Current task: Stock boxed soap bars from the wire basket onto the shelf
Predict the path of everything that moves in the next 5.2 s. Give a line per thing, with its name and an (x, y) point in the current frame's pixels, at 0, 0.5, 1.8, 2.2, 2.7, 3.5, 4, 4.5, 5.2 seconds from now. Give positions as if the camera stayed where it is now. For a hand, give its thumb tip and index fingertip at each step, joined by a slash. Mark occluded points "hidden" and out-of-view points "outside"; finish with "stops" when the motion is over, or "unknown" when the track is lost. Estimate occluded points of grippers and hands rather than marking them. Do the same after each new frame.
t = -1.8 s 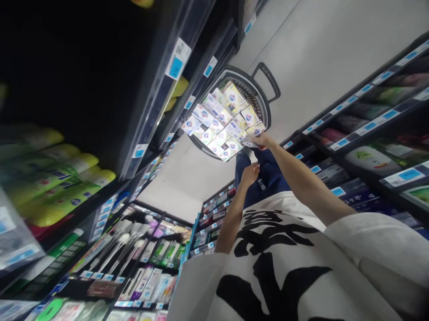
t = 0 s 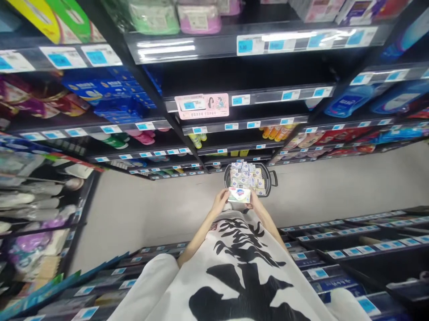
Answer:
white and green soap box: (239, 195) (238, 193) (229, 190) (223, 192) (224, 193) (223, 190) (223, 192) (224, 193) (223, 200)
left hand: (230, 190)/(232, 192) (230, 188)/(230, 192) (232, 199)/(228, 184) (225, 201)/(222, 184) (226, 200)/(222, 183) (226, 197)/(223, 180) (225, 197)/(220, 187) (221, 200)/(218, 186) (221, 195)/(231, 186)
right hand: (248, 186)/(242, 198) (247, 186)/(243, 201) (239, 185)/(238, 197) (235, 189)/(233, 199) (236, 191)/(235, 200) (233, 189)/(233, 191) (224, 198)/(228, 188) (224, 201)/(228, 190) (221, 215)/(229, 210)

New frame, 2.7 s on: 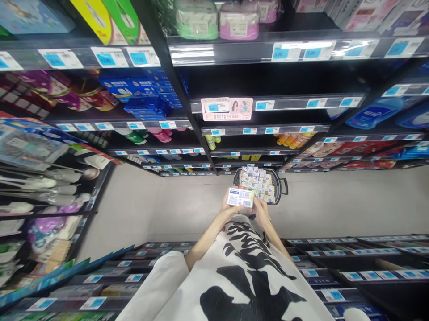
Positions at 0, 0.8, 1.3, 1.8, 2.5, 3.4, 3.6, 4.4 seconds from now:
white and green soap box: (241, 198) (240, 194) (240, 197) (240, 198) (239, 205) (246, 195) (251, 196) (247, 195)
left hand: (245, 206)/(239, 187) (244, 202)/(240, 185) (241, 203)/(236, 191) (237, 205)/(234, 190) (237, 200)/(246, 190) (236, 194)/(240, 185) (245, 199)/(247, 186) (241, 193)/(242, 185)
right hand: (253, 197)/(250, 206) (250, 195)/(248, 197) (241, 203)/(244, 193) (240, 206)/(244, 195) (237, 221)/(245, 216) (256, 194)/(251, 191) (257, 191)/(253, 195) (254, 190)/(251, 193)

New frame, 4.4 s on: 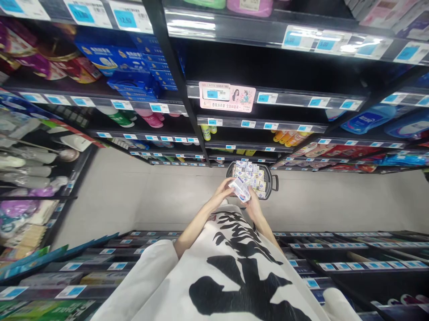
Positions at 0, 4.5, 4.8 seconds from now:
white and green soap box: (240, 190) outside outside
right hand: (248, 186)/(244, 188) (294, 178)/(288, 178) (283, 184)/(279, 186)

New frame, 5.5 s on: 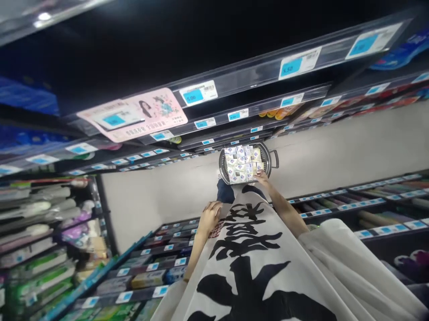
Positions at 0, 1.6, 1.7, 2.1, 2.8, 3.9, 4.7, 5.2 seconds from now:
white and blue soap box: hidden hidden (227, 158) (217, 157) (208, 158) (159, 175) (172, 188) (172, 188)
left hand: (220, 207)/(224, 204) (208, 164)/(210, 161) (210, 156)/(213, 152) (202, 155)/(207, 146) (190, 178)/(194, 137) (140, 182)/(147, 162) (161, 206)/(163, 210) (162, 207)/(167, 211)

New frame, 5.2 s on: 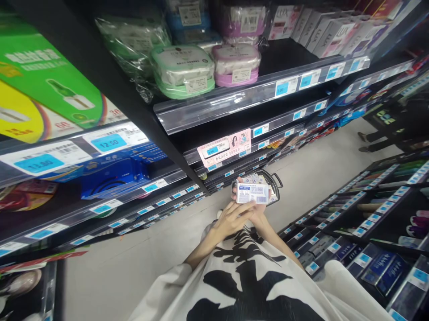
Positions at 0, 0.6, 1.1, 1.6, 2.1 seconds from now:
white and blue soap box: (253, 193) (244, 190) (227, 189) (226, 196) (230, 198)
left hand: (245, 215)/(256, 213) (243, 208)/(243, 200) (226, 197)/(218, 183) (223, 200)/(214, 182) (227, 202)/(221, 185)

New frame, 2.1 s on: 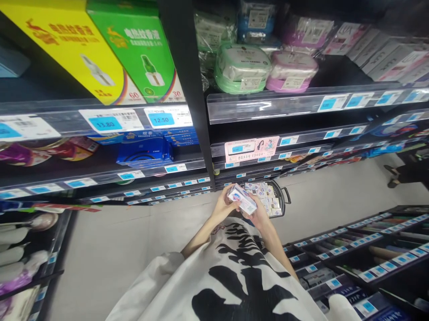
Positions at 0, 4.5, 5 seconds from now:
white and blue soap box: (242, 200) outside outside

